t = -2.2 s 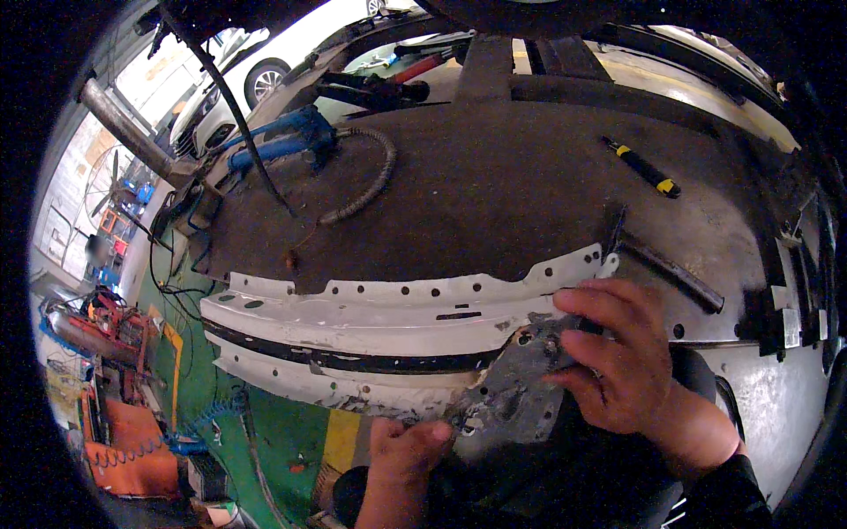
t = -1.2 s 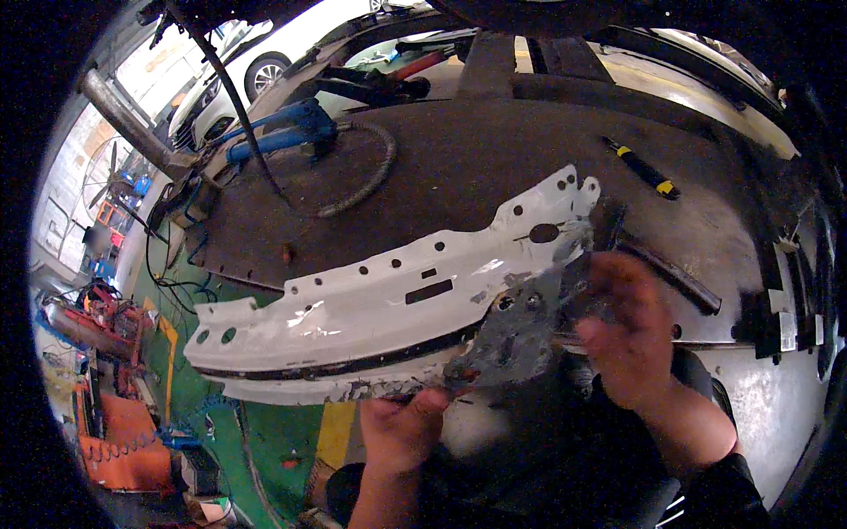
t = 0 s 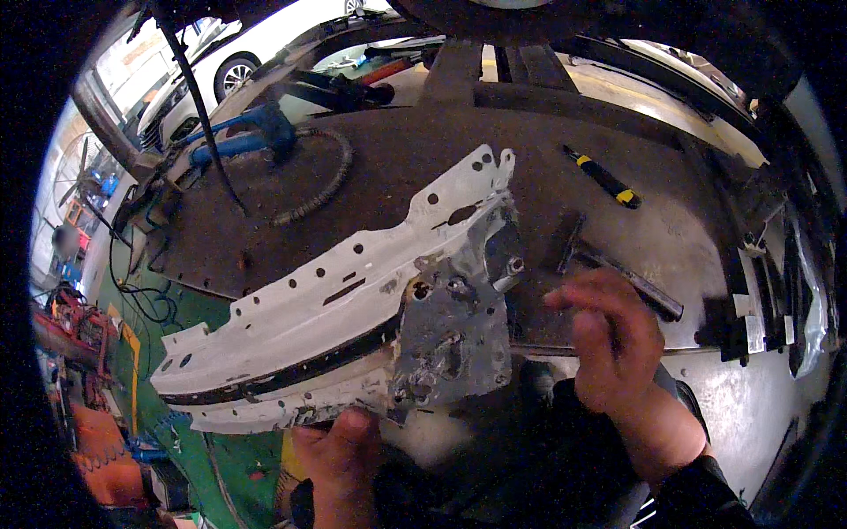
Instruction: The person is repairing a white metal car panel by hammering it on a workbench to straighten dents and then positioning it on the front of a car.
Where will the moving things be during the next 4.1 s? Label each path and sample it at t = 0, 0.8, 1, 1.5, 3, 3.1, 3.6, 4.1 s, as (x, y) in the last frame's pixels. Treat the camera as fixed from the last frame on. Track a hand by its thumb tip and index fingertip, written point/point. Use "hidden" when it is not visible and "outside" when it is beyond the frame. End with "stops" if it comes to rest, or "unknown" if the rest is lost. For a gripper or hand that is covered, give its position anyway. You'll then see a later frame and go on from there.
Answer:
white metal car panel: (364, 324) (357, 395) (404, 366) (424, 390) (422, 412) (422, 410) (464, 411) (490, 427)
left hand: (355, 409)/(322, 362) (397, 439)/(361, 394) (428, 419)/(408, 384) (425, 407)/(380, 355) (427, 430)/(400, 390) (418, 434)/(394, 399) (443, 413)/(417, 390) (482, 414)/(462, 416)
right hand: (573, 319)/(560, 294) (527, 410)/(518, 404) (538, 350)/(528, 346) (529, 324)/(523, 341) (534, 399)/(525, 379) (537, 414)/(531, 404) (521, 356)/(513, 328) (512, 327)/(511, 314)

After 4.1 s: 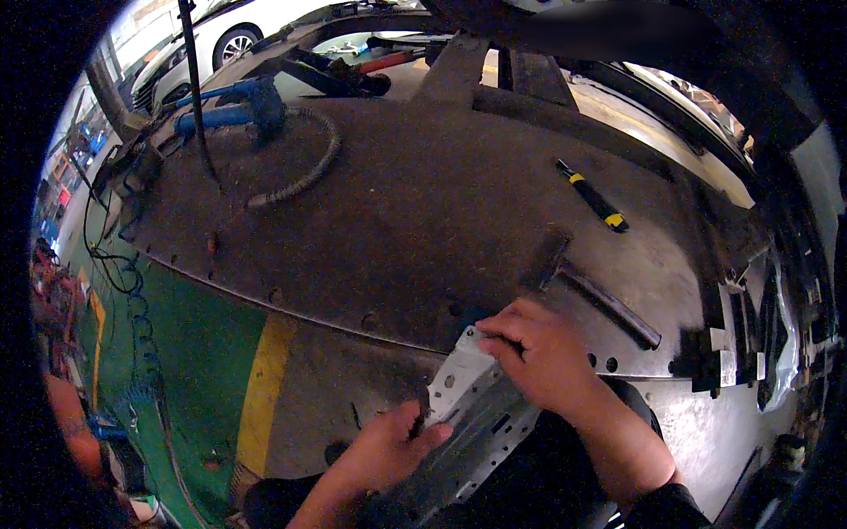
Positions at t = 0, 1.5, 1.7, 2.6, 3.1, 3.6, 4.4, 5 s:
white metal car panel: (457, 443) (419, 447) (422, 442) (431, 441) (433, 442) (435, 441) (434, 437) (440, 426)
dark metal hammer: (596, 294) (596, 294) (596, 294) (522, 335) (548, 311) (505, 345) (520, 341) (509, 348)
left hand: (448, 429)/(426, 428) (430, 409)/(396, 399) (428, 411)/(396, 399) (432, 413)/(400, 404) (430, 412)/(400, 405) (431, 411)/(398, 403) (431, 408)/(403, 401) (461, 385)/(435, 389)
right hand: (488, 343)/(487, 329) (497, 379)/(507, 327) (581, 325)/(594, 291) (555, 379)/(537, 320) (549, 380)/(537, 313) (536, 379)/(518, 322) (546, 374)/(533, 317) (549, 398)/(535, 336)

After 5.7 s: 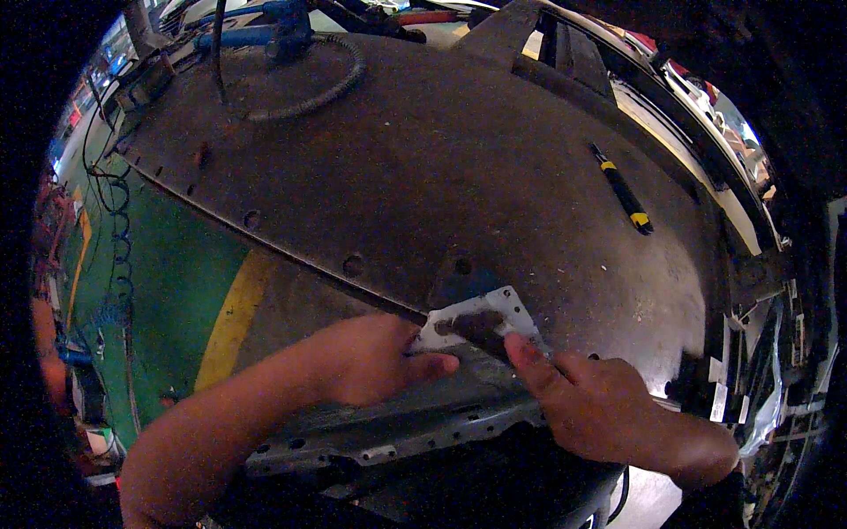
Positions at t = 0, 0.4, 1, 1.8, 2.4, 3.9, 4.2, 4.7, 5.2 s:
white metal car panel: (417, 407) (416, 407) (418, 405) (424, 404) (421, 406) (369, 411) (371, 426) (360, 395) (378, 383)
dark metal hammer: (492, 339) (491, 311) (486, 317) (533, 295) (516, 304) (577, 285) (577, 285) (577, 285) (597, 283)
left hand: (449, 363)/(419, 349) (449, 366)/(418, 350) (451, 364)/(422, 350) (449, 368)/(421, 352) (443, 364)/(414, 358) (314, 467)/(268, 337) (319, 434)/(337, 379) (323, 359)/(335, 346) (334, 354)/(345, 338)
right hand: (558, 402)/(517, 335) (552, 377)/(531, 307) (554, 376)/(525, 311) (572, 359)/(556, 290) (559, 362)/(554, 291) (484, 382)/(467, 382) (466, 344)/(458, 331) (582, 310)/(599, 280) (619, 335)/(632, 309)

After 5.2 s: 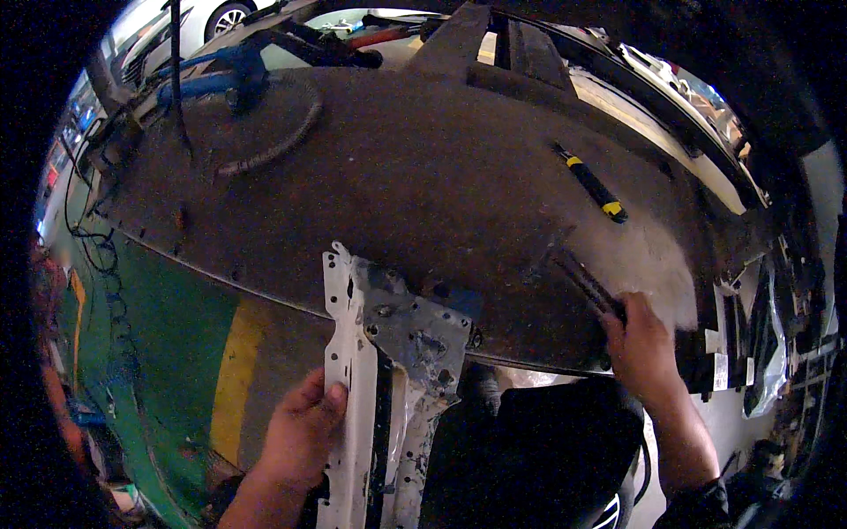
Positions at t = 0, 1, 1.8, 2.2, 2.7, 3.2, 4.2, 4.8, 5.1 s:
white metal car panel: (384, 407) (387, 402) (383, 398) (383, 397) (388, 399) (340, 391) (435, 375) (346, 420) (278, 413)
dark metal hammer: (582, 278) (536, 339) (537, 320) (549, 303) (513, 321) (574, 250) hidden (608, 283) (608, 283)
left hand: (339, 387)/(347, 370) (343, 383)/(352, 367) (340, 380)/(352, 365) (340, 378)/(352, 365) (344, 378)/(355, 365) (283, 388)/(302, 361) (279, 411)/(264, 385) (206, 440)/(273, 380) (149, 415)/(184, 376)
right hand: (609, 327)/(618, 300) (580, 396)/(568, 342) (565, 378)/(555, 317) (566, 371)/(560, 313) (551, 374)/(542, 321) (599, 286)/(610, 271) (580, 335)/(568, 341) (495, 515)/(501, 465) (507, 490)/(492, 480)

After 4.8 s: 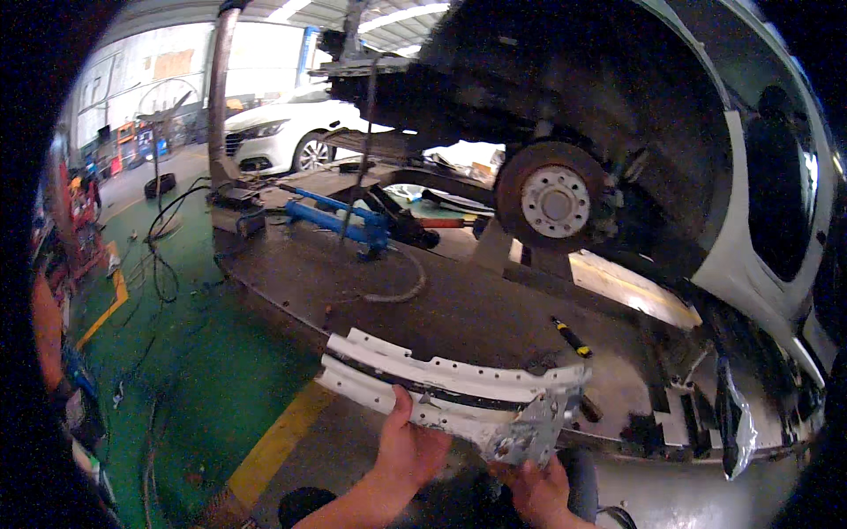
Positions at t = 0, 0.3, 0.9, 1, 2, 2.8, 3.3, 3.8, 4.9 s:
white metal car panel: (457, 397) (393, 431) (244, 418) hidden hidden (192, 175) (241, 154) (314, 85) (424, 105)
left hand: (396, 390)/(432, 376) (315, 391)/(345, 383) (257, 405)/(280, 397) (241, 379)/(267, 374) (85, 196)/(99, 192) (177, 123)/(189, 136) (233, 97)/(240, 112) (326, 28)/(322, 51) (281, 40)/(291, 43)
right hand: (511, 472)/(513, 454) (513, 516)/(502, 511) (468, 502)/(447, 493) (466, 482)/(447, 482) outside outside unknown

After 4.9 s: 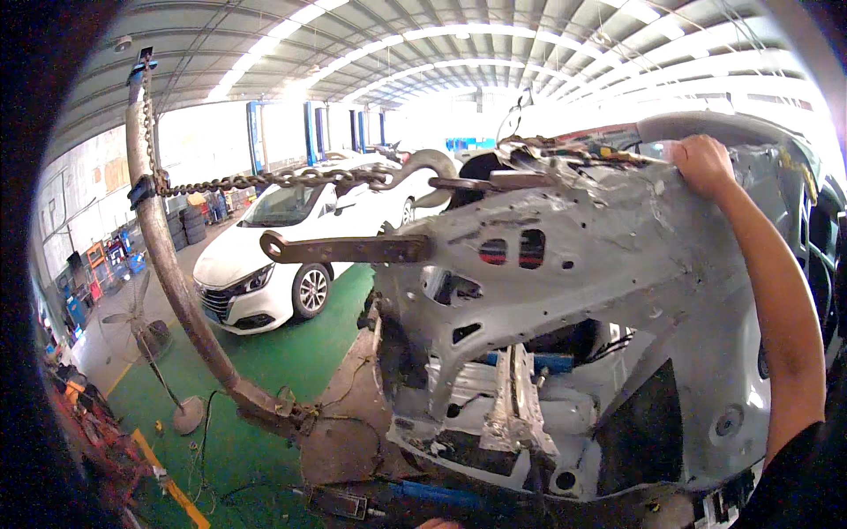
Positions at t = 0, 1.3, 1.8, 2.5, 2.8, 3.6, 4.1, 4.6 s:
left hand: outside outside outside (257, 522)/(253, 527) (270, 520)/outside outside (287, 290)/(288, 277) (443, 182)/(437, 201)
right hand: (676, 144)/(687, 153) (725, 199)/(732, 208) (695, 171)/(706, 179) (716, 207)/(721, 207) (727, 214)/(727, 206) (676, 167)/(691, 172) (695, 168)/(710, 172) (695, 170)/(707, 172)

